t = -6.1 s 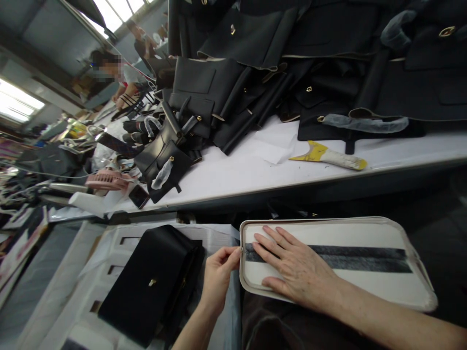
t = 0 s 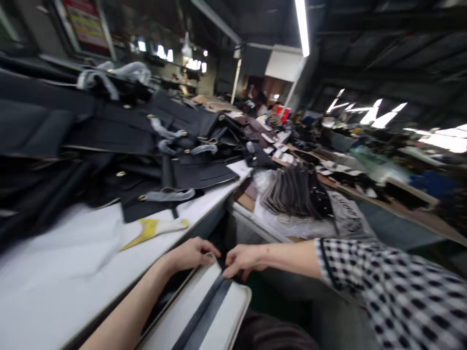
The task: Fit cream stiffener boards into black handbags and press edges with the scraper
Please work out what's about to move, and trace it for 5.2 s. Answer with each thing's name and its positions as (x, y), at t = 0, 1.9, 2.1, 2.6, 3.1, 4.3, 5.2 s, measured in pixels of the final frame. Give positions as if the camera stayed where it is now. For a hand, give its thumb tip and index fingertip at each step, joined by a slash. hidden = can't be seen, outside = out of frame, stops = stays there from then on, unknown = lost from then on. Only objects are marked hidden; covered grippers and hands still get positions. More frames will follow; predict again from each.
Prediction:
black handbag with striped cream base board: (201, 316) (192, 334) (194, 337) (197, 339) outside outside outside
left hand: (208, 265)/(216, 260) (181, 301)/(187, 270) (182, 304)/(189, 272) (185, 311)/(193, 275) (188, 315)/(192, 274) outside outside
right hand: (221, 284)/(227, 272) (141, 317)/(145, 318) (149, 324)/(153, 323) (149, 324)/(152, 324) (137, 290)/(153, 301) (129, 331)/(151, 327) outside

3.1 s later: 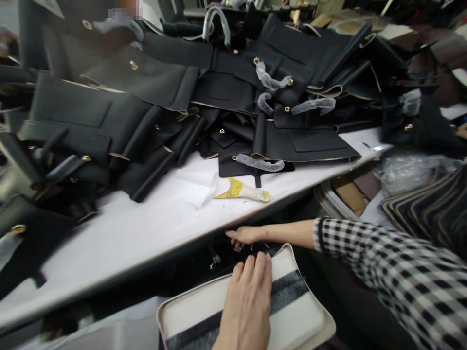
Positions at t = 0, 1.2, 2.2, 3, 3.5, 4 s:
black handbag with striped cream base board: (244, 311) (239, 329) (228, 341) (211, 349) (211, 348) (240, 318)
left hand: (259, 292)/(269, 257) (188, 305)/(191, 293) (187, 307)/(189, 294) (148, 331)/(172, 305) unknown
right hand: (224, 233)/(233, 248) (217, 266)/(230, 269) (188, 289)/(202, 291) (167, 301)/(179, 295) (154, 315)/(163, 309) (165, 314)/(160, 303)

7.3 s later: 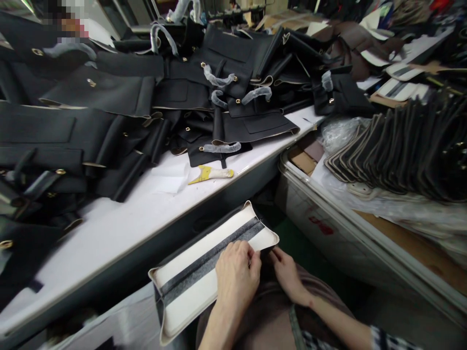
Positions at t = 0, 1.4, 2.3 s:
left hand: (253, 252)/(252, 261) (222, 285)/(223, 290) (194, 319)/(194, 321)

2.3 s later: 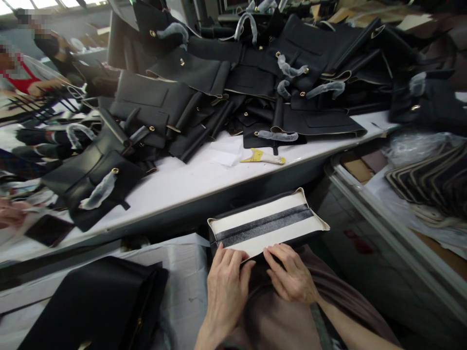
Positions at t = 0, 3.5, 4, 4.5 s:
black handbag with striped cream base board: (264, 226) (276, 212) (276, 224) (274, 225)
yellow scraper with taped handle: (263, 157) hidden hidden (357, 244)
left hand: (249, 262)/(249, 263) (341, 176)/(337, 186) (363, 216)/(335, 228) (361, 217)/(333, 228)

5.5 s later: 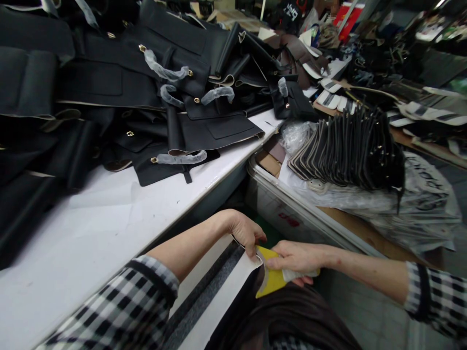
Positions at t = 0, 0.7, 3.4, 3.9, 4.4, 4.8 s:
black handbag with striped cream base board: (208, 297) (206, 294) (205, 286) (206, 284) (202, 295) (202, 296)
yellow scraper with taped handle: (281, 273) (275, 273) hidden hidden hidden (238, 208)
left hand: (255, 265)/(267, 247) (252, 262)/(266, 252) (214, 227)/(222, 223) (217, 225)/(222, 219) (222, 234)/(220, 217) (225, 236)/(215, 213)

